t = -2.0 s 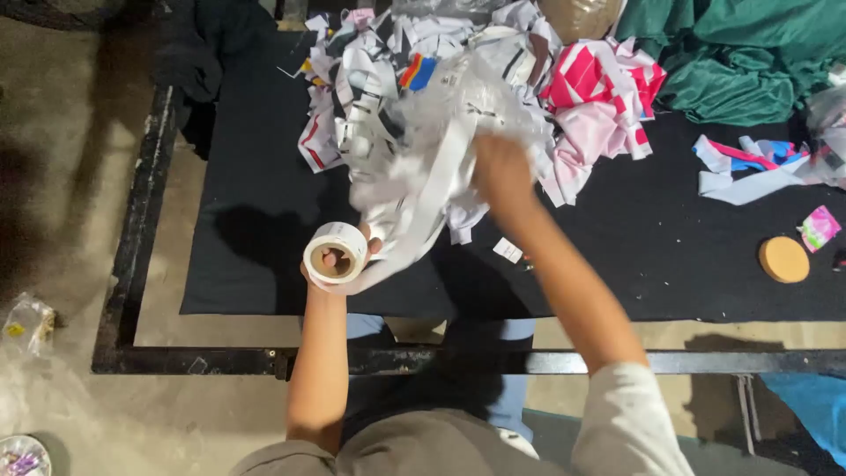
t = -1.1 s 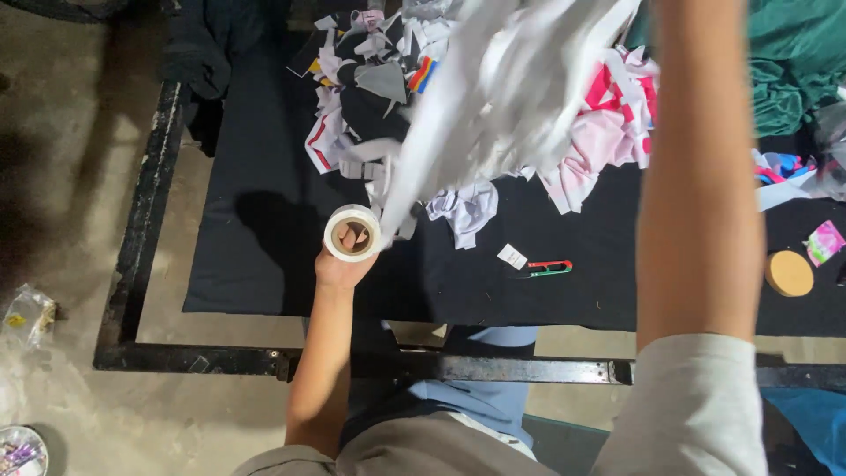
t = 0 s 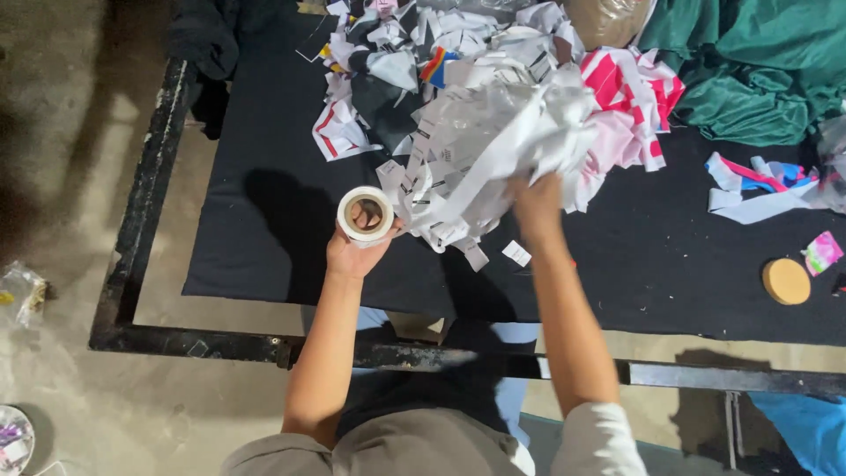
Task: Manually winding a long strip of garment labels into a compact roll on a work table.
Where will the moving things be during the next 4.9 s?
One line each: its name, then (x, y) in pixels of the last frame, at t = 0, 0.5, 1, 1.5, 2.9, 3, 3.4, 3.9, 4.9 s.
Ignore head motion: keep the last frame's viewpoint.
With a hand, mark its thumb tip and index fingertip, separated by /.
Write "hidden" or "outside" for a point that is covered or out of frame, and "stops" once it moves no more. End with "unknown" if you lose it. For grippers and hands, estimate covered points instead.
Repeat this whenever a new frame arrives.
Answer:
roll of white garment labels: (365, 216) (349, 210) (341, 200) (410, 187) (472, 286) (469, 281) (458, 270) (467, 276) (470, 273)
tangled strip of white labels: (486, 148) (541, 103) (527, 152) (526, 169) stops
left hand: (342, 222)/(357, 212) (329, 226)/(347, 198) (321, 216)/(337, 197) (408, 202)/(392, 192) (464, 313)/(457, 299) (463, 307)/(455, 293) (461, 291)/(453, 274) (473, 299)/(463, 282) (438, 272)/(444, 247)
right hand: (513, 178)/(516, 182) outside/(685, 4) (704, 55)/(706, 41) (480, 211)/(469, 210) (488, 234)/(463, 238) (484, 233)/(460, 240) (483, 244)/(462, 237) (496, 261)/(478, 245) (443, 296)/(476, 244)

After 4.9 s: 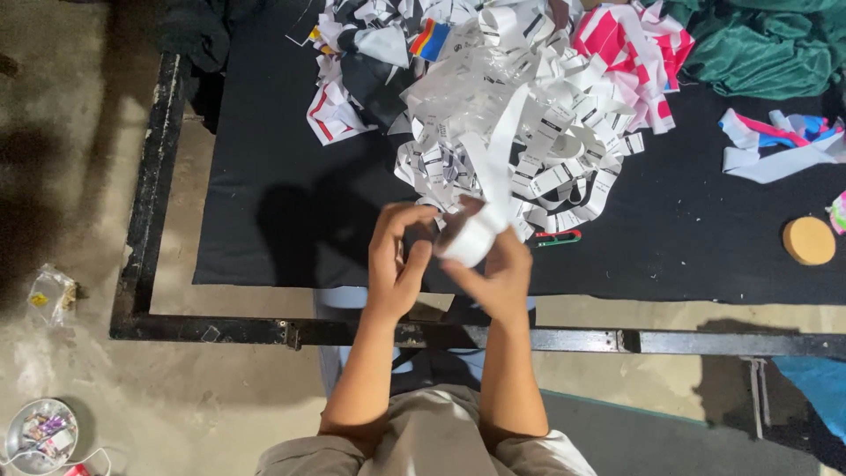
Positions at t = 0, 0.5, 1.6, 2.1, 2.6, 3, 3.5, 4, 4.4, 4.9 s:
roll of white garment labels: (464, 238) (463, 239) (475, 265) (455, 245) (443, 238) (430, 241) (472, 249) (465, 231) (474, 232) (477, 229)
left hand: (428, 236)/(435, 212) (467, 265)/(445, 254) (479, 307)/(470, 262) (472, 278)/(442, 265) (467, 266)/(428, 261) (456, 259)/(411, 266) (473, 290)/(469, 216) (476, 264)/(460, 235) (486, 278)/(460, 211) (469, 239)/(455, 209)
right hand: (437, 262)/(468, 208) (471, 244)/(474, 204) (495, 291)/(485, 230) (477, 261)/(470, 224) (460, 261)/(460, 226) (431, 274)/(440, 240) (500, 258)/(489, 213) (491, 237)/(491, 203) (502, 235)/(502, 208) (516, 225)/(492, 211)

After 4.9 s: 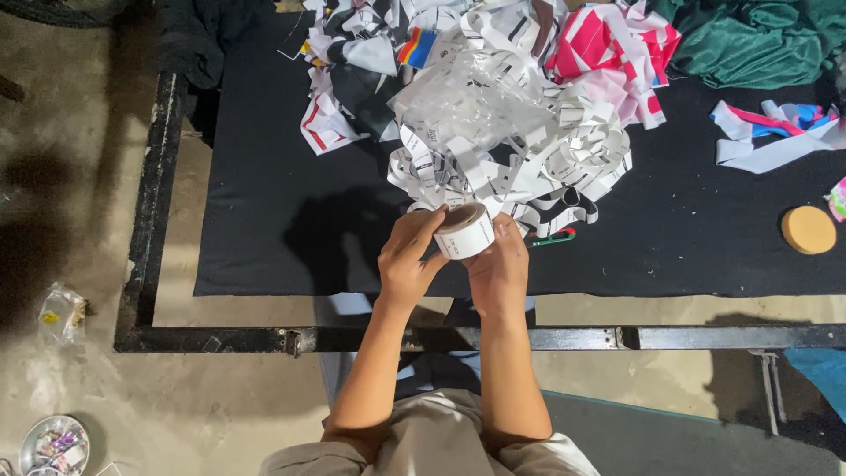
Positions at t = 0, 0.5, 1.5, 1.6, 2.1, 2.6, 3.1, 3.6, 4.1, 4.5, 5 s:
roll of white garment labels: (464, 230) (457, 232) (461, 228) (459, 226) (459, 223) (445, 245) (419, 234) (389, 241) (248, 181) (300, 186) (274, 197)
tangled strip of white labels: (513, 130) (513, 130) (513, 130) (513, 130) (513, 130) (513, 130) (507, 143) (518, 149) (512, 173) (536, 149) (523, 149)
left hand: (457, 240)/(440, 210) (473, 251)/(453, 218) (473, 245)/(461, 220) (471, 241)/(461, 220) (470, 238)/(458, 220) (425, 223)/(451, 225) (404, 229)/(404, 213) (341, 245)/(381, 211) (215, 190)/(228, 169) (262, 189)/(279, 170) (243, 208)/(256, 190)
right hand: (502, 225)/(479, 212) (490, 227)/(480, 217) (497, 202)/(493, 207) (489, 208)/(486, 204) (456, 226)/(482, 220) (437, 260)/(463, 254) (465, 245)/(474, 237) (511, 201)/(542, 172) (596, 178)/(595, 156) (828, 29)/(815, 40) outside

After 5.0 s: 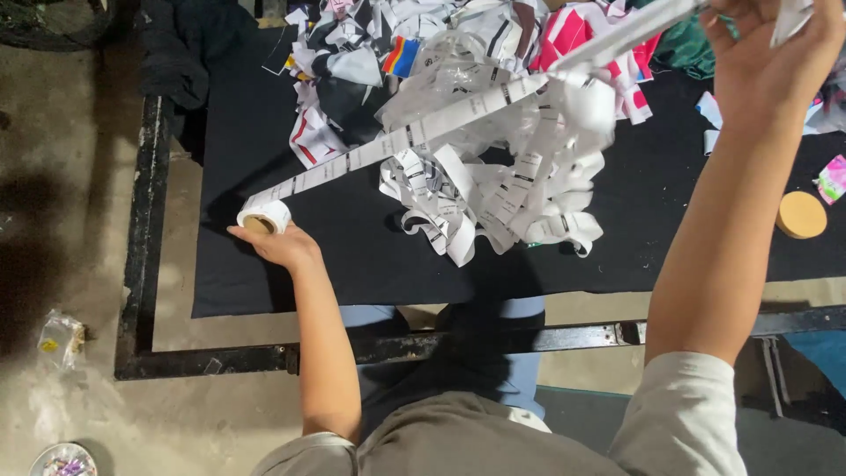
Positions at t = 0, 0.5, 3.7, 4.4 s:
roll of white garment labels: (263, 218) (262, 215) (374, 221) (409, 228)
tangled strip of white labels: (509, 159) (507, 170) (480, 121) (447, 128)
left hand: (233, 233)/(245, 212) (231, 232)/(239, 214) (354, 226)/(356, 211) (416, 251)/(406, 207)
right hand: outside (614, 141)/(606, 113) (624, 5)/outside (450, 216)/(449, 209)

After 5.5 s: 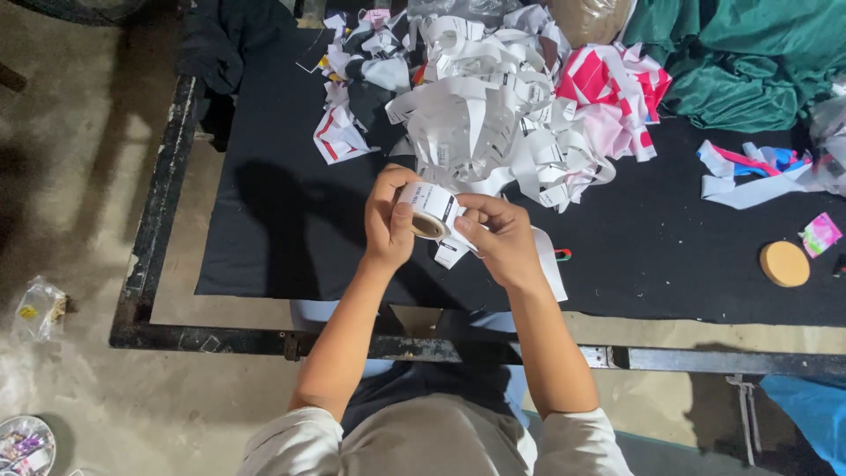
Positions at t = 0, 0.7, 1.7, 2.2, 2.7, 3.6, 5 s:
roll of white garment labels: (427, 210) (431, 235) (429, 235) (448, 250) (389, 201) (411, 228) (445, 218)
left hand: (400, 203)/(417, 183) (451, 221)/(445, 210) (414, 199)/(425, 219) (458, 231)/(460, 224) (351, 179)/(402, 189) (344, 185)/(402, 206) (429, 194)/(449, 193)
right hand: (454, 221)/(454, 203) (453, 234)/(454, 219) (435, 257)/(436, 227) (446, 250)/(440, 233) (469, 226)/(472, 229) (456, 233)/(455, 238) (458, 241)/(455, 219)

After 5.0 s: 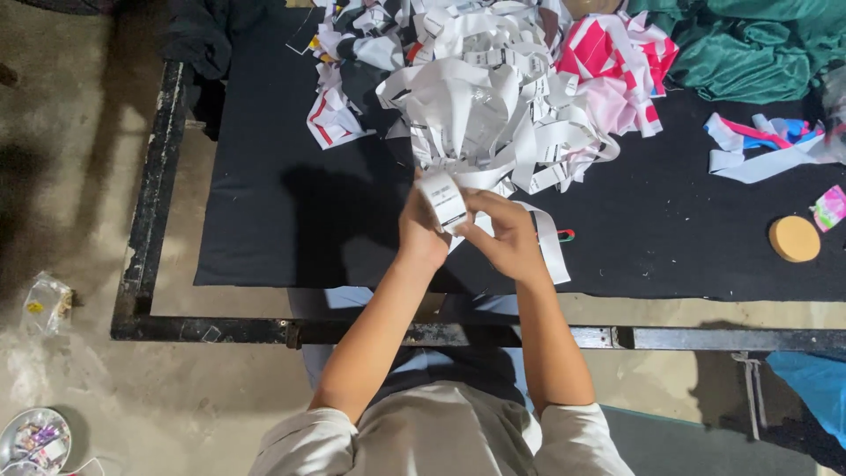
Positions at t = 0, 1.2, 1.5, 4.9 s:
roll of white garment labels: (442, 200) (95, 260) (59, 252) (430, 213)
tangled strip of white labels: (494, 106) (500, 116) (517, 129) hidden
left hand: (424, 175)/(445, 173) (119, 260)/(77, 226) (114, 246)/(75, 210) (443, 211)/(453, 189)
right hand: (454, 222)/(451, 200) (555, 213)/(555, 205) (636, 196)/(637, 196) unknown

